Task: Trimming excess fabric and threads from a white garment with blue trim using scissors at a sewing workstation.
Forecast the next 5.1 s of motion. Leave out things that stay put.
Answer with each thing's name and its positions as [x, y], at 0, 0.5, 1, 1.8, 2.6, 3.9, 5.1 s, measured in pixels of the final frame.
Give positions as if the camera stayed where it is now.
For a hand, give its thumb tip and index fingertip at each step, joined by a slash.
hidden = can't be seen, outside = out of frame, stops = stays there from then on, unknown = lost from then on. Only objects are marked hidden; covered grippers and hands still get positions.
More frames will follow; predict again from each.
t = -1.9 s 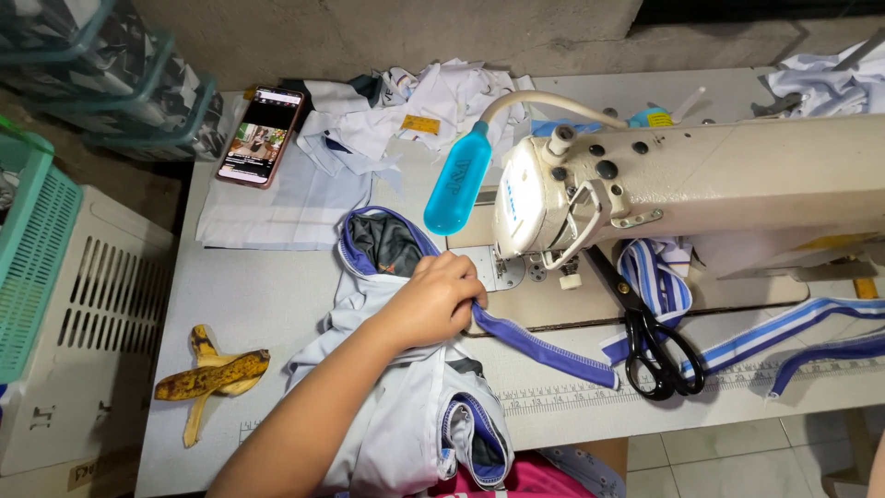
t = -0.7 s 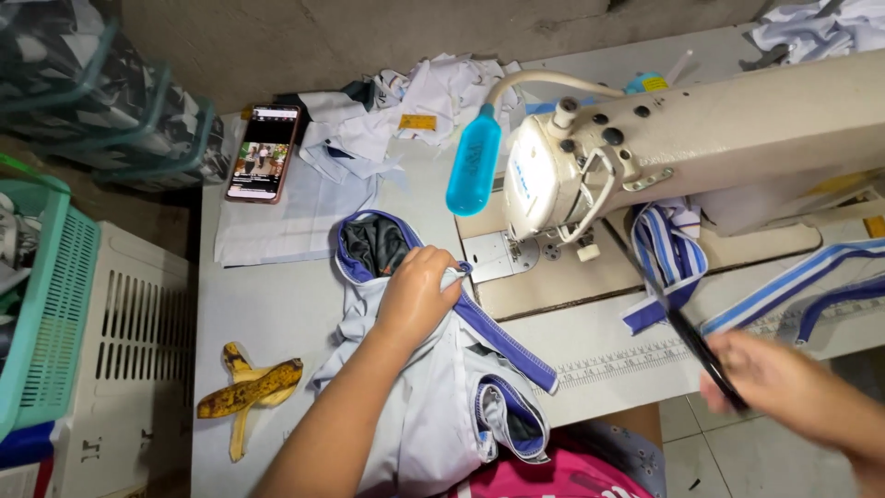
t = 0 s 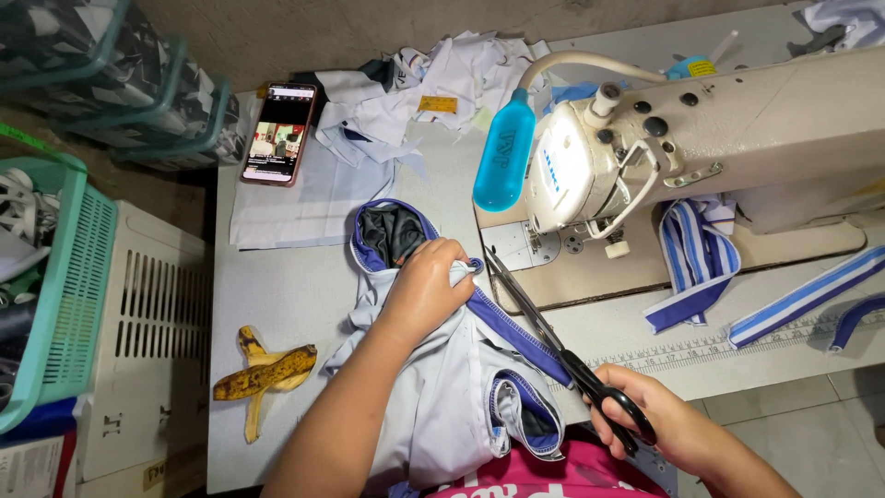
black tailor scissors: [570, 362] [568, 356] [578, 369] [571, 371] [701, 337] [684, 271] [684, 271]
white garment with blue trim: [442, 357] [446, 353] [447, 350] [447, 350] [451, 351] [451, 370] [464, 367]
left hand: [466, 278]/[463, 267] [469, 276]/[465, 265] [468, 273]/[465, 263] [467, 272]/[465, 264] [477, 262]/[475, 250] [491, 278]/[502, 262] [504, 261]/[501, 261]
right hand: [600, 398]/[593, 411] [605, 395]/[595, 408] [606, 412]/[604, 424] [604, 417]/[606, 427] [720, 400]/[719, 389] [529, 275]/[519, 261] [522, 285]/[517, 268]

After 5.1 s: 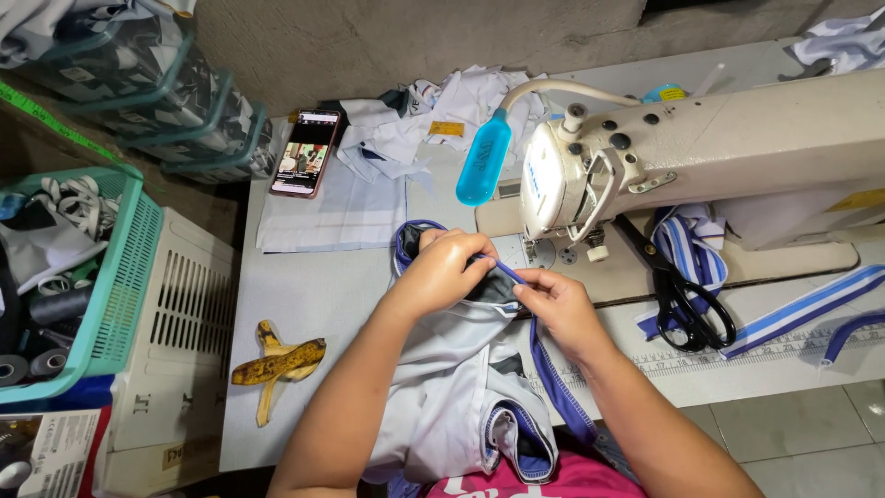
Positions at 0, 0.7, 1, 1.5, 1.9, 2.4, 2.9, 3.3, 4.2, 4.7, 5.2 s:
black tailor scissors: [669, 282] [669, 282] [669, 282] [669, 282] [669, 282] [669, 282] [667, 274] [701, 409] [574, 356] [573, 346] [728, 328]
white garment with blue trim: [454, 360] [457, 361] [458, 363] [459, 364] [458, 366] [459, 362] [456, 360] [459, 354] [469, 351] [467, 354] [475, 350]
left hand: [492, 263]/[490, 263] [501, 291]/[497, 287] [500, 292]/[498, 289] [501, 297]/[498, 294] [501, 296]/[495, 294] [512, 287]/[515, 283] [503, 282]/[507, 280] [503, 281]/[508, 278] [503, 281]/[504, 285] [503, 291]/[505, 293] [539, 355]/[544, 348]
right hand: [510, 287]/[506, 272] [522, 280]/[518, 275] [519, 283]/[514, 278] [526, 282]/[525, 282] [536, 284]/[535, 282] [557, 294]/[558, 284] [676, 312]/[695, 291] [736, 475]/[705, 434] [628, 393]/[583, 408] [623, 384]/[582, 396] [748, 396]/[750, 375]

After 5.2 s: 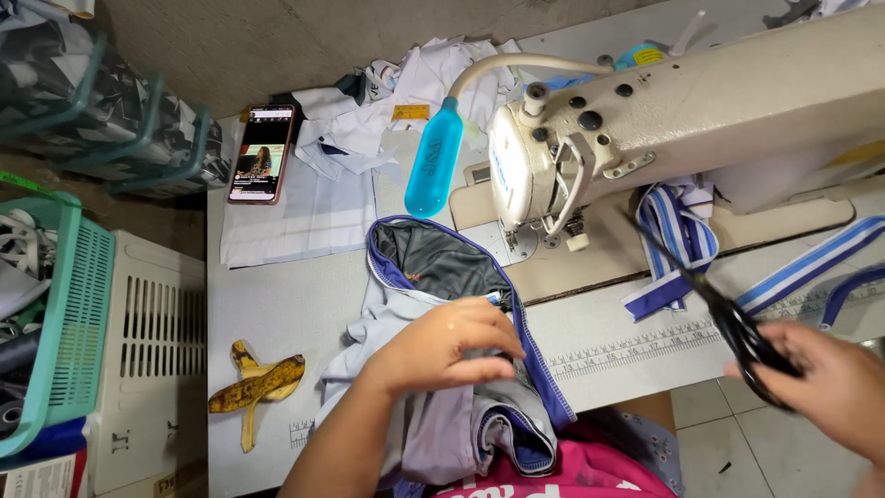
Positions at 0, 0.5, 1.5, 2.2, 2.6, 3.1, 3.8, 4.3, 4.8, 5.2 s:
black tailor scissors: [716, 304] [661, 240] [660, 249] stops
white garment with blue trim: [445, 362] [448, 378] [445, 390] [462, 413] [467, 417] [452, 403] [441, 400] [441, 404] [438, 401] [436, 394]
left hand: [512, 364]/[520, 352] [461, 342]/[480, 327] [401, 294]/[401, 266] [435, 314]/[458, 325] [444, 349]/[466, 308] [398, 326]/[383, 262] [325, 311]/[299, 264] [319, 305]/[321, 283] [313, 324]/[319, 304] [332, 332]/[355, 338]
right hand: [740, 372]/[741, 349] [660, 285]/[688, 251] [508, 317]/[508, 274] [546, 350]/[534, 321] [568, 310]/[565, 302] [513, 377]/[496, 367] [526, 390]/[508, 384] [530, 399]/[516, 383] [530, 326]/[522, 318] [540, 323]/[529, 301]

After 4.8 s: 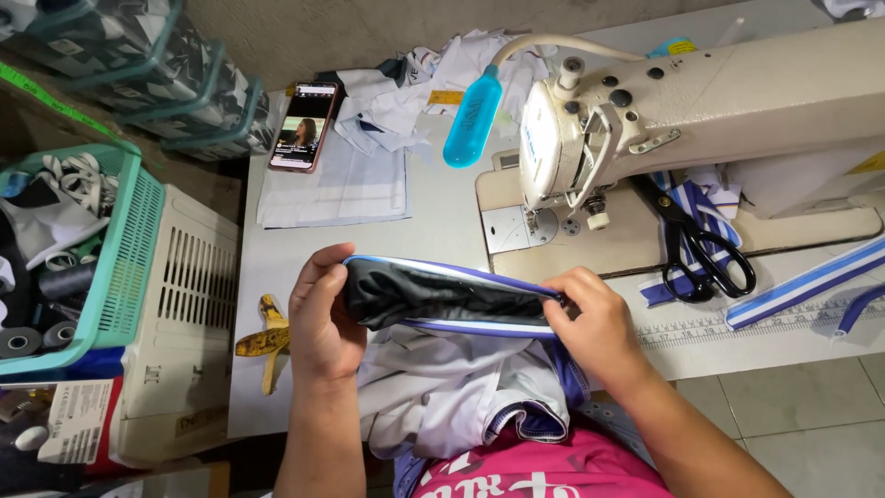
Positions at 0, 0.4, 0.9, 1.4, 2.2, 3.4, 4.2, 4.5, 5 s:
black tailor scissors: [679, 227] [679, 227] [679, 227] [679, 227] [679, 227] [675, 232] [681, 407] [591, 401] [600, 391]
white garment with blue trim: [454, 357] [453, 349] [467, 355] [470, 350] [461, 352] [461, 347] [460, 344] [453, 338] [457, 336]
left hand: [346, 269]/[353, 252] [364, 276]/[385, 282] [503, 308]/[507, 276] [480, 301]/[489, 294] [446, 280]/[461, 281] [450, 304]/[459, 293] [470, 294]/[473, 293] [458, 278]/[462, 283] [455, 276]/[470, 265]
right hand: [547, 299]/[540, 290] [556, 296]/[547, 275] [548, 286]/[537, 286] [548, 290]/[532, 269] [482, 285]/[478, 289] [680, 273]/[702, 252] [733, 486]/[698, 436] [643, 453]/[631, 452] [643, 439]/[630, 447]

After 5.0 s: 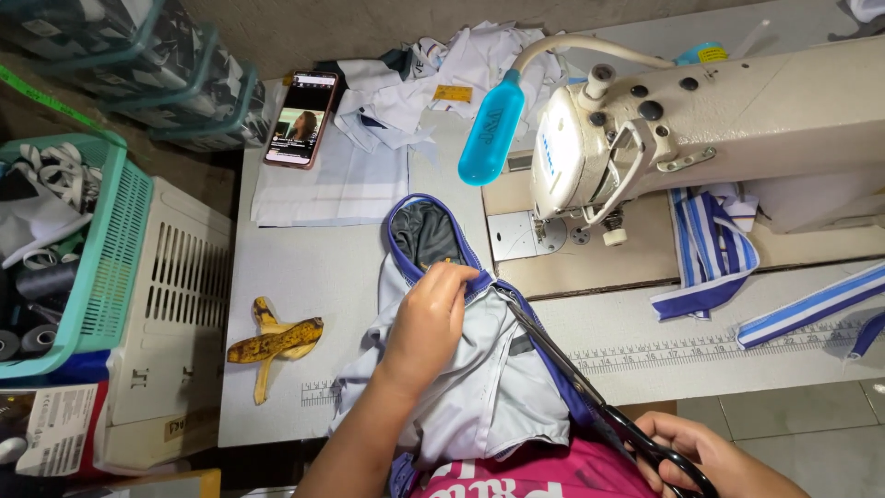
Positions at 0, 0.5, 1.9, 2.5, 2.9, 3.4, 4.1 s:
black tailor scissors: [606, 409] [600, 404] [579, 383] [595, 401] [583, 405] [557, 378] [556, 375]
left hand: [459, 285]/[475, 275] [466, 286]/[472, 284] [436, 284]/[454, 267] [477, 284]/[484, 281] [463, 278]/[471, 273] [464, 283]/[471, 288] [468, 287]/[472, 296]
right hand: [646, 458]/[633, 465] [640, 426]/[625, 448] [648, 422]/[593, 427] [656, 450]/[623, 452] [652, 451]/[596, 453] [623, 409]/[569, 418] [625, 408]/[570, 417]

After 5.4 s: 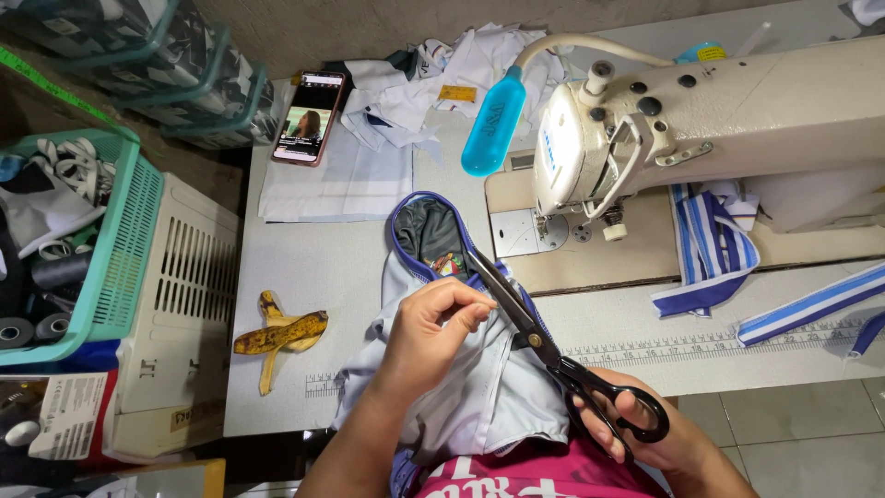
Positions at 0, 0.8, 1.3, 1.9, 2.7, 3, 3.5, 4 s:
black tailor scissors: [561, 365] [652, 379] [634, 404] [587, 362] [581, 360] [580, 358] [611, 350] [636, 427]
left hand: [482, 305]/[487, 311] [433, 406]/[442, 399] [489, 311]/[485, 294] [481, 296]/[479, 309] [478, 302]/[477, 318] [479, 301]/[475, 320] [452, 306]/[474, 302] [492, 328]/[487, 328]
right hand: [628, 397]/[574, 407] [687, 433]/[671, 419] [652, 493]/[651, 441] [607, 444]/[628, 378] [593, 434]/[616, 380] [593, 430]/[615, 379] [616, 431]/[638, 387] outside/[667, 460]

